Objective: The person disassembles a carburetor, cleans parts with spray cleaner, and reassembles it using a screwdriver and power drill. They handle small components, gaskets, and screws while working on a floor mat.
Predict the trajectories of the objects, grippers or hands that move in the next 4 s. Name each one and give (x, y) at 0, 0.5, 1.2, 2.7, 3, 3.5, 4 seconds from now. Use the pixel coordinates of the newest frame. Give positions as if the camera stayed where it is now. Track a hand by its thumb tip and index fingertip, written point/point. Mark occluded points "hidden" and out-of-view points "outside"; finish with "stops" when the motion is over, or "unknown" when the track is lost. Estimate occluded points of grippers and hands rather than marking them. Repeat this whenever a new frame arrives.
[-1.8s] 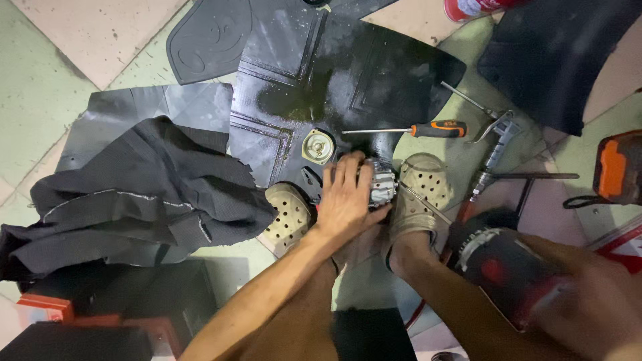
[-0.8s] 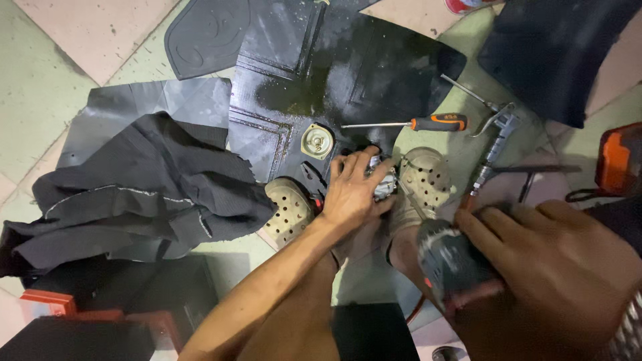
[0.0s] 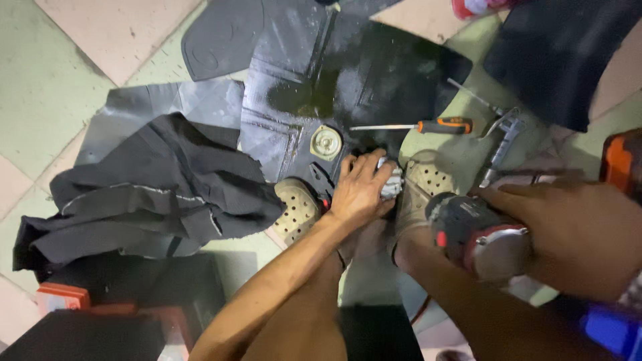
black and red cordless drill: (483, 237) (429, 55) (438, 42) stops
silver metal carburetor body: (384, 178) (385, 181) (353, 162) (424, 163) (431, 157) (418, 166) (409, 166)
black round diaphragm slide with needle: hidden outside outside outside outside (376, 141) (404, 167)
left hand: (389, 207)/(393, 168) (377, 209)/(391, 165) (321, 159)/(345, 147) outside outside (364, 167)/(354, 117) (390, 194)/(373, 135)
right hand: (498, 260)/(482, 192) (430, 89)/(443, 30) (392, 277)/(397, 165) (439, 198)/(402, 140) (445, 195)/(411, 134) (425, 201)/(410, 130) (418, 203)/(407, 133)

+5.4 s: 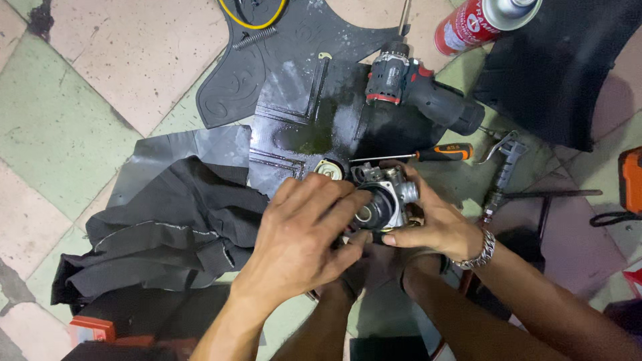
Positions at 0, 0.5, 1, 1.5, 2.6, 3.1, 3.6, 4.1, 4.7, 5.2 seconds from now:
silver metal carburetor body: (383, 202) (382, 199) (377, 225) hidden (400, 166) (388, 184) (372, 195) (371, 199) (377, 212) (378, 216)
black round diaphragm slide with needle: (368, 211) (367, 209) hidden hidden (374, 209) (343, 169) (339, 170) (339, 173) (342, 217) (357, 232)
left hand: (360, 243)/(363, 196) (364, 234)/(360, 194) (349, 214)/(346, 197) (348, 184)/(344, 162) (370, 236)/(363, 183) (355, 172)/(312, 161) (348, 161)/(312, 166) (346, 163)/(312, 169) (345, 240)/(328, 199) (357, 262)/(351, 212)
right hand: (389, 242)/(387, 168) (386, 238)/(386, 164) (361, 218)/(359, 157) (369, 199)/(366, 141) (415, 224)/(404, 121) (418, 175)/(379, 200) (403, 177)/(369, 218) (403, 182)/(370, 222) (405, 249)/(381, 198) (417, 238)/(362, 179)

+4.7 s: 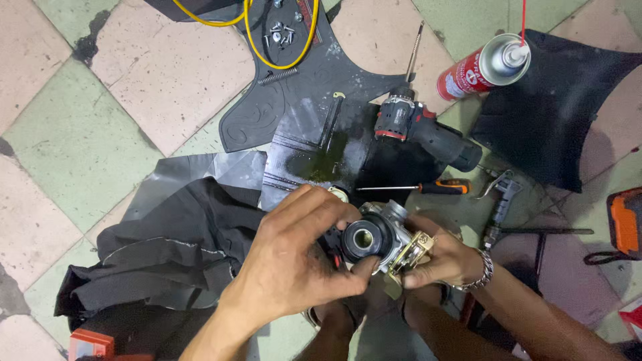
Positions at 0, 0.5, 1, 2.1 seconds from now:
black round diaphragm slide with needle: (364, 239) (377, 254) (381, 249) (385, 247)
left hand: (365, 262)/(352, 220) (375, 285)/(373, 234) (374, 284)/(376, 235) (377, 283)/(382, 234)
right hand: (412, 279)/(387, 227) (430, 266)/(372, 207) (413, 268)/(370, 201) (411, 266)/(370, 198)

